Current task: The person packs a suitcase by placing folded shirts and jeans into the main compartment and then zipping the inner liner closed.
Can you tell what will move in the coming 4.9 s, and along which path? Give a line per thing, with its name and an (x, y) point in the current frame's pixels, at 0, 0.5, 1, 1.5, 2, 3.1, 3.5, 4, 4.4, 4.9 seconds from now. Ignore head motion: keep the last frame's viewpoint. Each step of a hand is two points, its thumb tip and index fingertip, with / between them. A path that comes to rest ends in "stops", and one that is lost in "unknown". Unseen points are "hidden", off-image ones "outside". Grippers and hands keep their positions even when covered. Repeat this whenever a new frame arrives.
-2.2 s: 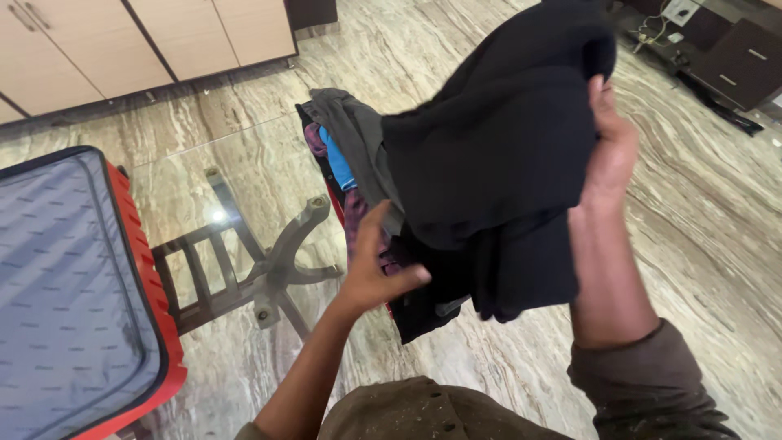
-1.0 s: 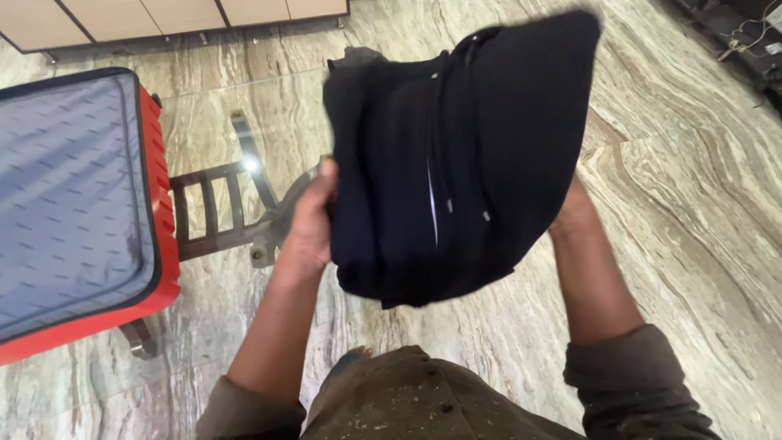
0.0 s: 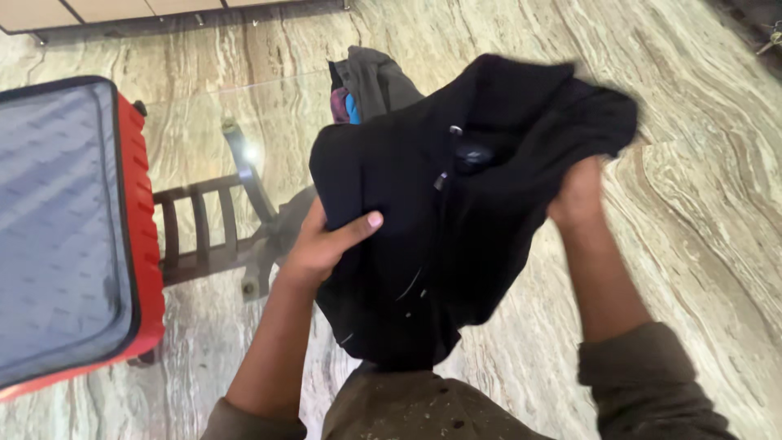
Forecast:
black zip-up hoodie: (446, 202) (401, 167) (379, 191) (378, 190) (402, 174) (393, 189) (385, 196) (385, 186) stops
left hand: (378, 219)/(368, 173) (340, 82)/(301, 71) (356, 218)/(315, 203) (319, 225)/(308, 217) (340, 200)/(346, 198) (301, 282)/(306, 270) (315, 283)/(295, 278) (181, 294)/(214, 269) outside/(11, 434) outside
right hand: (588, 124)/(557, 105) (431, 72)/(468, 51) (416, 214)/(436, 190) (435, 199)/(445, 204) (489, 169)/(479, 167) (469, 256)/(463, 231) (456, 237)/(462, 219) (340, 179)/(331, 177) (127, 265)/(116, 265) outside

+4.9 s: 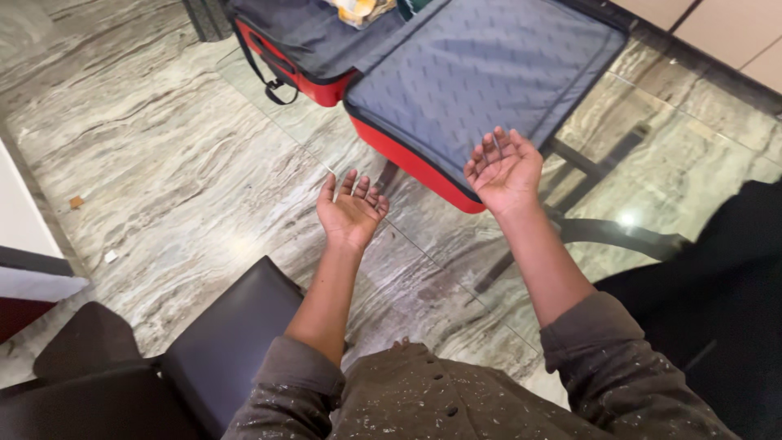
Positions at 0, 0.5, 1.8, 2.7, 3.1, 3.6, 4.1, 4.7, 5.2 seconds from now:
yellow and grey plaid shirt: (363, 10) (363, 10) (363, 10) (363, 10) (363, 10) (361, 14) (347, 4) outside (378, 2)
left hand: (332, 177)/(354, 176) (285, 146)/(307, 145) (203, 22)/(224, 21) outside outside outside/(332, 3) outside outside outside
right hand: (513, 132)/(502, 135) (444, 90)/(437, 94) outside outside outside outside/(377, 9) outside outside outside

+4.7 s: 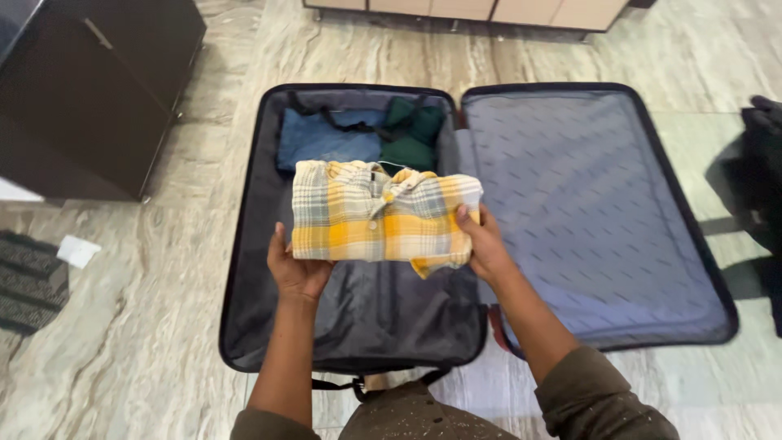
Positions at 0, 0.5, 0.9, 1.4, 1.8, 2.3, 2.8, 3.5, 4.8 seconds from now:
yellow and grey plaid shirt: (385, 216) (572, 266) (693, 306) (758, 298) outside outside outside outside outside
left hand: (285, 224)/(314, 216) (491, 250)/(496, 234) (610, 279)/(612, 267) (700, 262)/(670, 218) (742, 268)/(735, 242) outside outside outside outside
right hand: (461, 209)/(458, 202) (709, 263)/(678, 239) outside outside outside outside outside outside outside

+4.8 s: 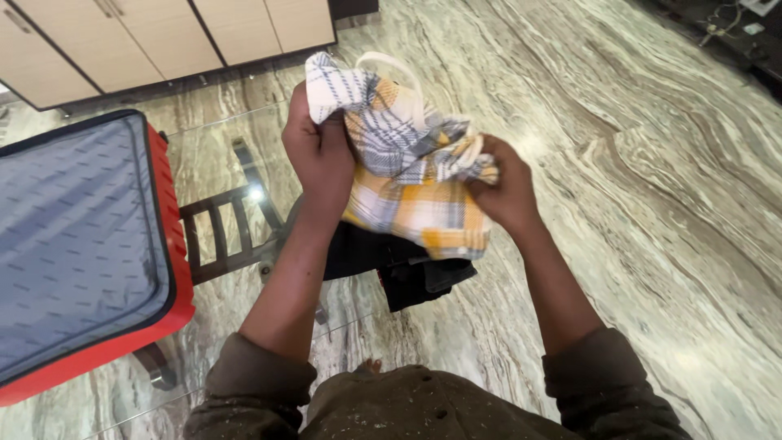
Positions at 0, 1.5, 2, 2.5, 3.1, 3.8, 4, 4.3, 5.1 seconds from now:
yellow and grey plaid shirt: (401, 165) (400, 176) (409, 162) (408, 192) (386, 205) (426, 179) (409, 171) (372, 190) (362, 207)
left hand: (334, 104)/(342, 81) (268, 83)/(249, 63) (278, 91)/(241, 81) (259, 68)/(249, 60) (314, 109)/(304, 61) (304, 98)/(261, 51) (300, 46)/(258, 22) (281, 40)/(267, 40) (307, 245)/(295, 244)
right hand: (464, 180)/(481, 144) (570, 148)/(563, 110) (621, 50)/(633, 36) (596, 129)/(569, 123) (530, 139)/(489, 150) (561, 62)/(581, 20) (503, 40)/(515, 17) (419, 36)/(429, 36) (397, 218)/(412, 206)

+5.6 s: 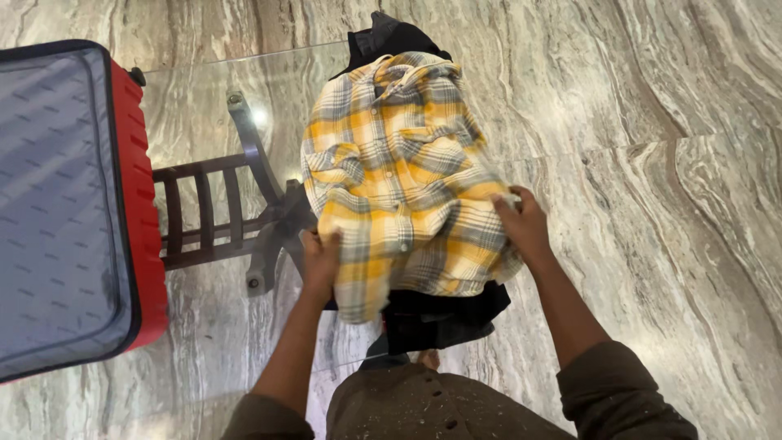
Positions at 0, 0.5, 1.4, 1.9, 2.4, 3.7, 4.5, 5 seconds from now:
yellow and grey plaid shirt: (401, 183) (398, 182) (389, 166) (389, 166) (389, 166) hidden hidden hidden
left hand: (340, 235)/(328, 234) (387, 277)/(351, 266) (348, 274)/(339, 267) (147, 401)/(166, 384) outside outside outside outside
right hand: (493, 203)/(508, 192) (492, 254)/(492, 250) (461, 224)/(460, 224) (266, 264)/(268, 268) outside outside outside outside

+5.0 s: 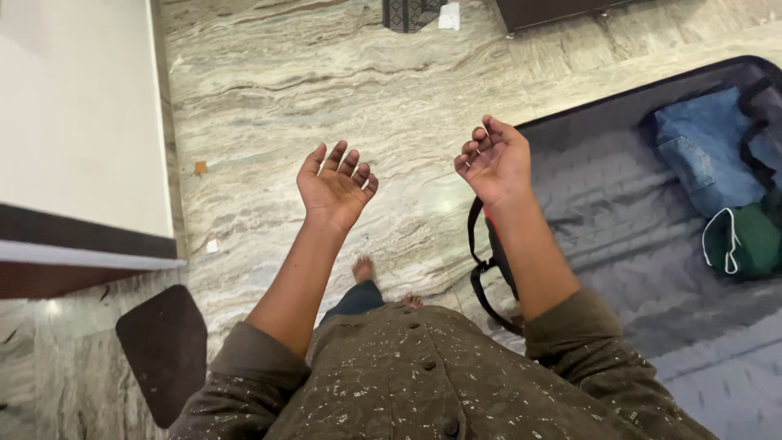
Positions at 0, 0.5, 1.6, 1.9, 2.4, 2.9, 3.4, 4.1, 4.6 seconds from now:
folded blue jeans: (715, 149) (715, 149) (715, 149) (715, 149) (715, 149) (715, 149) (715, 149) (634, 122) (615, 83)
left hand: (323, 146)/(342, 147) (307, 37)/(324, 41) outside outside outside outside outside/(740, 24) (718, 66)/(704, 81) (651, 116)/(631, 138)
right hand: (492, 122)/(490, 122) (500, 43)/(497, 43) (633, 75)/(632, 74) (657, 89)/(656, 85) (673, 127)/(673, 126) (634, 172)/(629, 175) (634, 173)/(621, 180) (623, 156)/(614, 169) (606, 117)/(604, 134)

